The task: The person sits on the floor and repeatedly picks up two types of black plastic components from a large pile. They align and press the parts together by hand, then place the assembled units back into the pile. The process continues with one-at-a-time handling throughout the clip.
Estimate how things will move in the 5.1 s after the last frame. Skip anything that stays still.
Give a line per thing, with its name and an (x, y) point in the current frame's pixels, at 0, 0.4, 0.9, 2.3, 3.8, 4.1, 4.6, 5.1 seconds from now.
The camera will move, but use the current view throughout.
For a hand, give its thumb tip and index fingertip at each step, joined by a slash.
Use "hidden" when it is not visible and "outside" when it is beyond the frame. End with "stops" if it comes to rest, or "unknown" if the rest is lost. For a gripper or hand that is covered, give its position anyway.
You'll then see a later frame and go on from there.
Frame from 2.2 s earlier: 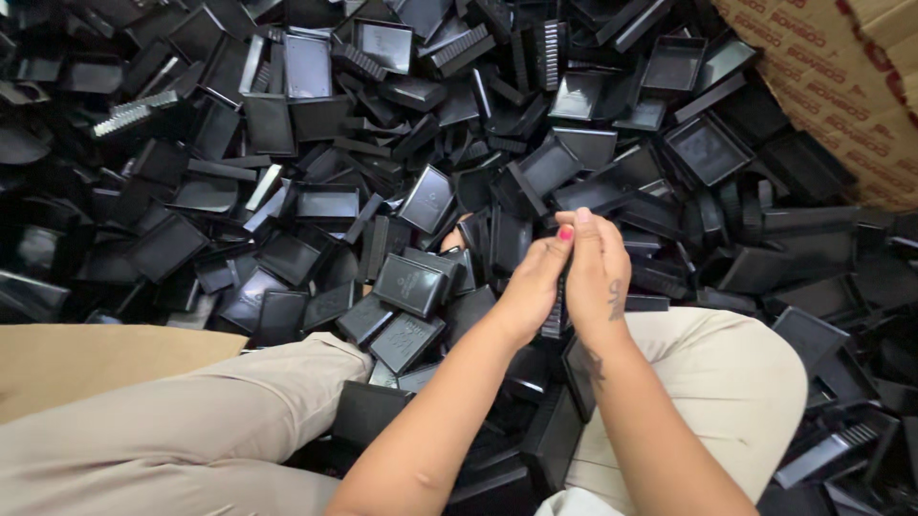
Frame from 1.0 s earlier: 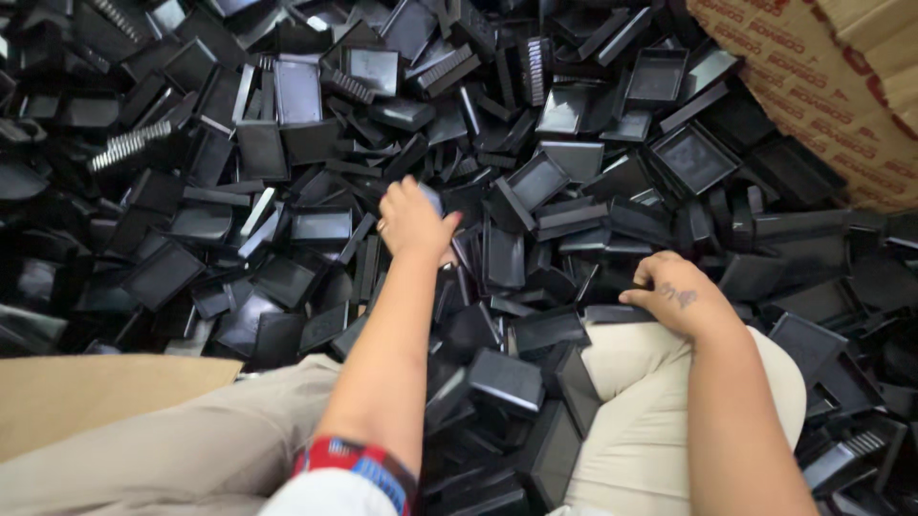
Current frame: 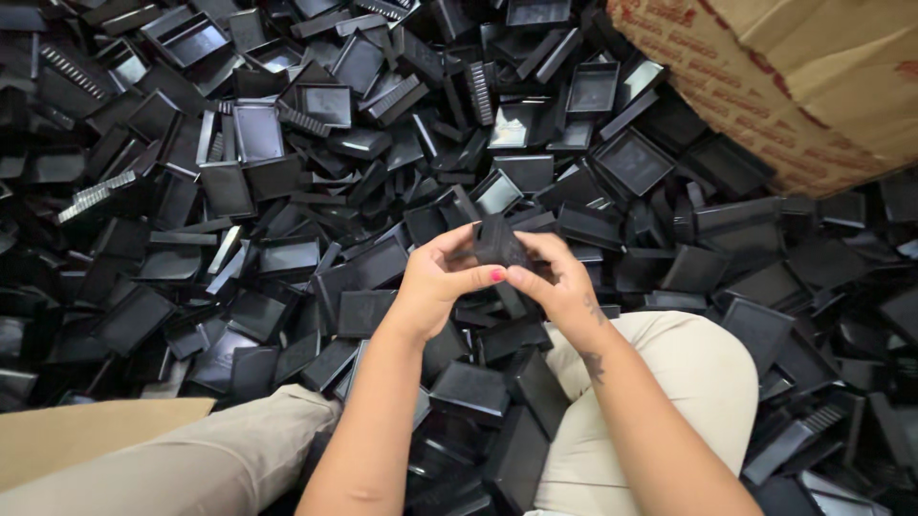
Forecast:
glossy black plastic lid: (483, 244) (492, 263) hidden hidden hidden hidden hidden hidden
black plastic tray with lettering: (505, 247) (506, 275) hidden (334, 364) stops
black plastic box with ribbed edge: hidden hidden hidden (521, 301) (492, 309) (443, 334) (356, 379) (356, 379)
black plastic lid: hidden hidden hidden (645, 214) (645, 214) (645, 208) (514, 238) (560, 232)
left hand: (498, 276)/(495, 229) (493, 277)/(492, 229) (481, 365)/(463, 311) (494, 246)/(521, 254) (523, 356)/(509, 293) (543, 365)/(545, 307) (487, 268)/(480, 248) (475, 240)/(485, 250)
right hand: (512, 275)/(513, 239) (527, 295)/(519, 237) (614, 211)/(664, 165) (529, 263)/(514, 237) (489, 355)/(475, 260) (620, 226)/(666, 178) (512, 253)/(524, 244) (569, 239)/(563, 226)

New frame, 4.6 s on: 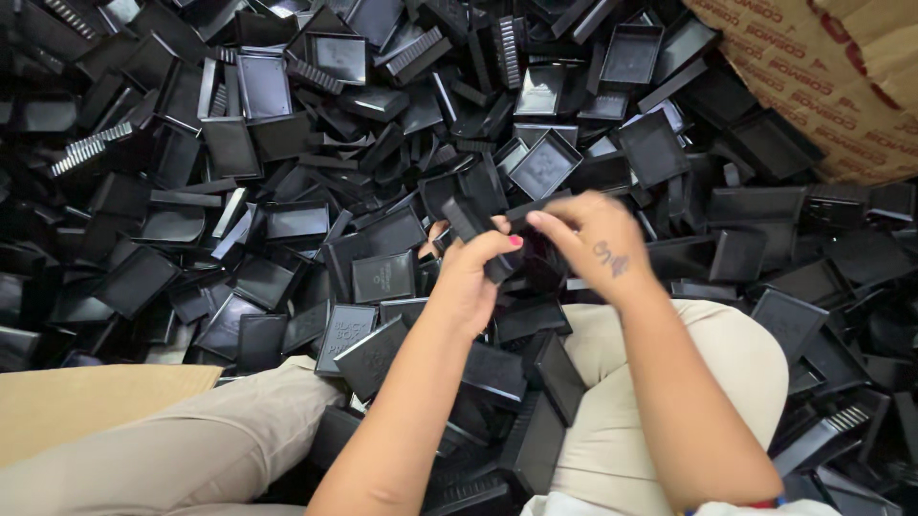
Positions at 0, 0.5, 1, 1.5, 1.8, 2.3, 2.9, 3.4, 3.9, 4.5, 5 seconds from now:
ribbed black plastic tray: (478, 236) (481, 239) (493, 261) (504, 260) (502, 229) (490, 222) (508, 386) hidden hidden hidden hidden
black plastic lid: (541, 215) (590, 211) (521, 266) (526, 254) (518, 229) (500, 222) (510, 383) hidden hidden hidden hidden
ribbed black plastic tray: hidden hidden hidden hidden hidden hidden hidden hidden (510, 318) (509, 263) (510, 251)
black plastic lid: hidden hidden hidden hidden hidden hidden hidden hidden (591, 196) (529, 268) (528, 263)
left hand: (506, 245)/(498, 223) (495, 215)/(503, 225) (486, 223)/(506, 232) (485, 209)/(536, 240) (488, 219)/(517, 212) (518, 233)/(509, 209) (494, 216)/(488, 197) (475, 236)/(470, 230) (491, 354)/(506, 288) (501, 203)/(534, 217) (519, 219)/(535, 234)
right hand: (533, 230)/(545, 221) (595, 218)/(589, 204) (513, 313)/(508, 212) (514, 289)/(528, 210) (510, 245)/(529, 214) (503, 262)/(510, 199) (558, 111)/(567, 99) (522, 271)/(510, 224) (627, 196)/(612, 181) (525, 229)/(532, 202) (515, 310)/(535, 210)

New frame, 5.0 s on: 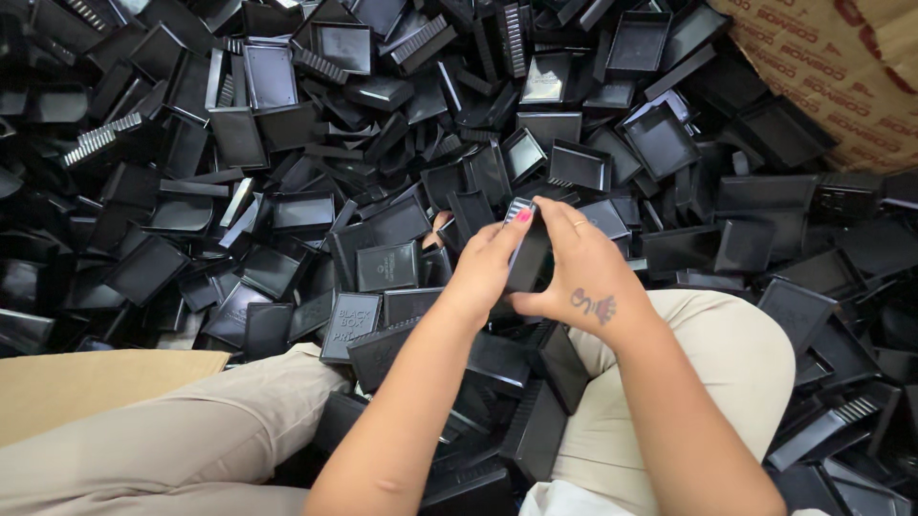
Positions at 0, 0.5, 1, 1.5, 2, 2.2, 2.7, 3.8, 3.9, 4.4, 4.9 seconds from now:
ribbed black plastic tray: (515, 241) (518, 240) (497, 261) (485, 266) (453, 201) (403, 350) (403, 350) hidden hidden hidden hidden
black plastic lid: (532, 252) (533, 244) (522, 271) (513, 258) (459, 198) (406, 353) (406, 353) hidden hidden hidden hidden
black plastic box with ribbed edge: hidden hidden hidden hidden hidden hidden (482, 283) (450, 400) stops
black plastic lid: hidden hidden hidden hidden hidden hidden hidden (605, 168) (588, 177) (501, 213) (490, 235)
left hand: (524, 209)/(540, 224) (509, 199)/(538, 226) (521, 227)/(541, 247) (488, 196)/(541, 234) (498, 206)/(431, 179) (472, 254)/(431, 274) (513, 251)/(483, 231) (507, 237)/(499, 224) (509, 242)/(498, 230) (531, 226)/(481, 176) (496, 208)/(494, 192)
right hand: (519, 300)/(540, 199) (519, 300)/(542, 193) (508, 318)/(521, 203) (512, 315)/(521, 201) (516, 259)/(560, 163) (533, 227)/(542, 214) (500, 259)/(500, 228) (591, 159)/(613, 133) (569, 192)/(604, 148) (509, 275)/(525, 212) (484, 294)/(487, 232)

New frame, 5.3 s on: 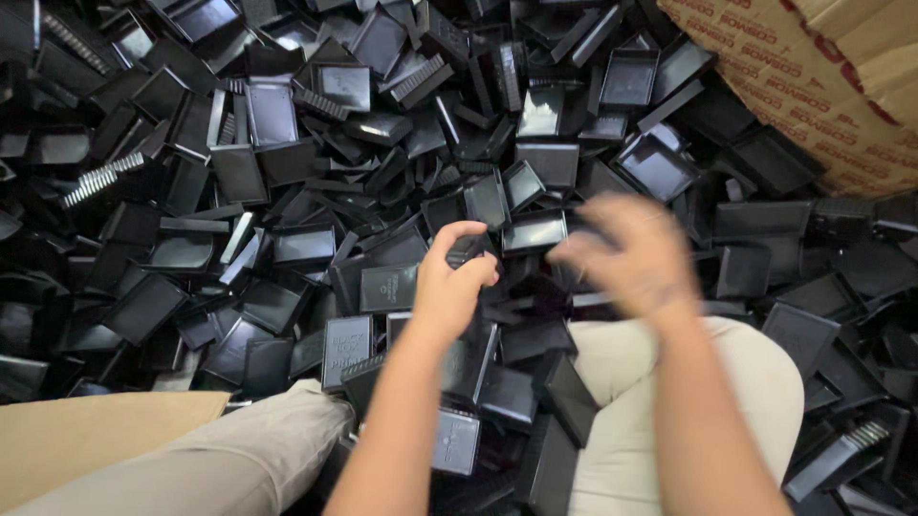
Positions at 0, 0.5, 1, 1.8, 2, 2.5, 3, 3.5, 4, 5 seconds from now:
black plastic lid: (468, 254) (465, 358) hidden hidden hidden hidden hidden hidden hidden hidden
black plastic lid: hidden hidden (459, 236) (539, 255) (541, 259) (535, 279) (530, 271) (503, 254) (483, 284) hidden
black plastic box with ribbed edge: hidden (735, 214) (551, 276) (581, 290) (576, 288) (577, 287) (581, 275) (562, 266) (580, 333) (516, 404)
left hand: (494, 259)/(488, 224) (513, 239)/(521, 222) (495, 240)/(489, 241) (572, 291)/(554, 230) (572, 301)/(550, 238) (561, 296)/(551, 250) (569, 307)/(541, 249) (549, 294)/(520, 232) (593, 340)/(581, 278) (487, 245)/(487, 224)
right hand: (565, 259)/(595, 217) (708, 222)/(747, 199) (583, 262)/(617, 219) (573, 327)/(559, 254) (569, 326)/(558, 258) (574, 311)/(567, 243) (565, 325)/(567, 247) (549, 325)/(566, 237) (620, 278)/(597, 295) (556, 225)/(543, 214)

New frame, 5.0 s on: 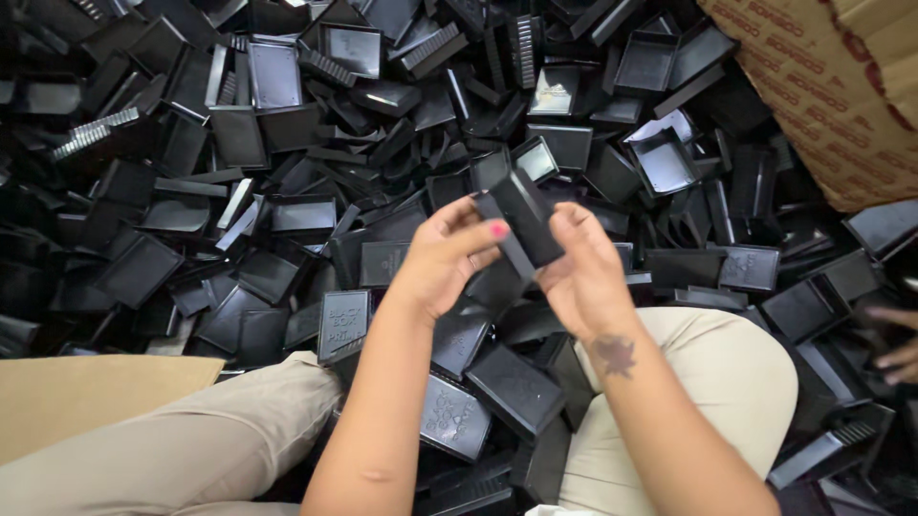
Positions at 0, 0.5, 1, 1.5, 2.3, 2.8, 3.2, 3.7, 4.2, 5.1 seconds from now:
black plastic box with lettering: (522, 222) (554, 249) (566, 248) (553, 321) (504, 481) stops
left hand: (493, 226)/(494, 204) (544, 255)/(539, 198) (538, 244)/(528, 187) (548, 296)/(559, 289) (535, 230)/(529, 224) (504, 214)/(508, 217) (554, 245)/(548, 224) (496, 207)/(523, 223) (514, 213)/(526, 222) (531, 223)/(541, 220)
right hand: (566, 210)/(553, 197) (581, 212)/(558, 210) (580, 235)/(576, 180) (574, 242)/(561, 270) (673, 246)/(714, 224) (553, 294)/(550, 266) (535, 289)/(524, 266) (576, 272)/(608, 268) (583, 260)/(621, 216) (548, 266)/(561, 213)

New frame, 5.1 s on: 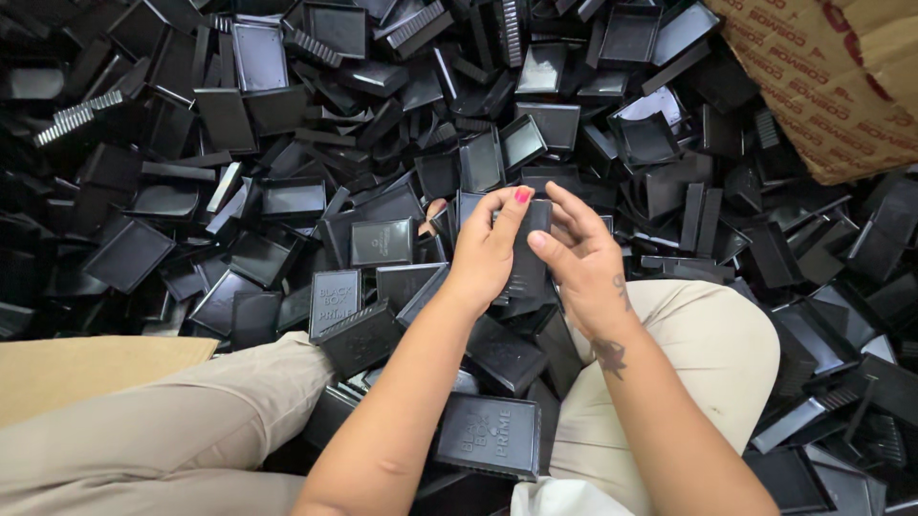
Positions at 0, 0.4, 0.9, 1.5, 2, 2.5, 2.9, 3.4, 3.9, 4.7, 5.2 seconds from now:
black plastic box with ribbed edge: (525, 251) (528, 256) (626, 241) (559, 358) hidden hidden hidden hidden hidden hidden hidden
ribbed black plastic tray: hidden hidden hidden (460, 231) (502, 230) (498, 211) (498, 226) (492, 227) (521, 224) (510, 221) (513, 219)
black plastic lid: hidden hidden hidden (550, 203) (520, 231) (524, 233) (522, 234) (559, 279) hidden hidden hidden
black plastic lid: hidden hidden hidden hidden hidden hidden hidden hidden (588, 187) (526, 217) (531, 220)
left hand: (519, 198)/(531, 197) (530, 206)/(525, 204) (466, 158)/(470, 167) (423, 162)/(455, 178) (478, 187)/(506, 179) (519, 213)/(514, 178) (560, 262)/(519, 191) (522, 245)/(521, 198) (530, 194)/(536, 197) (488, 199)/(522, 200) (509, 195)/(519, 206)
right hand: (538, 240)/(550, 187) (542, 252)/(545, 205) (622, 226)/(628, 162) (566, 220)/(565, 203) (503, 277)/(523, 211) (517, 284)/(526, 216) (512, 294)/(519, 214) (659, 186)/(716, 153) (565, 218)/(602, 178) (520, 226)/(527, 192) (521, 236)/(533, 181)

